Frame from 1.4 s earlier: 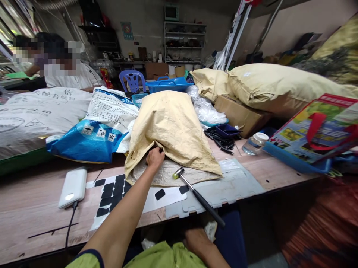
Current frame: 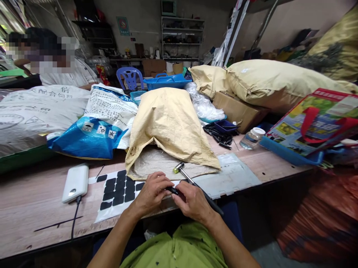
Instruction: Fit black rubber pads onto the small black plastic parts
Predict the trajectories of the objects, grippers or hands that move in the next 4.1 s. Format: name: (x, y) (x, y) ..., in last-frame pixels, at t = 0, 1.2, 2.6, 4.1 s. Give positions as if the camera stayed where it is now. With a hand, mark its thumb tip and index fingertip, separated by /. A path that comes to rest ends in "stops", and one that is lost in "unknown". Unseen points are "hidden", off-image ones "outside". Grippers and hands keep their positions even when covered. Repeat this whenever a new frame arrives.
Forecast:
small black plastic part: (175, 191) hidden (173, 201) (176, 204)
left hand: (170, 191)/(175, 185) (166, 183)/(178, 186) (170, 184)/(167, 203) (173, 187)/(168, 204)
right hand: (175, 195)/(174, 193) (166, 218)/(170, 216) (173, 204)/(181, 211) (175, 207)/(175, 203)

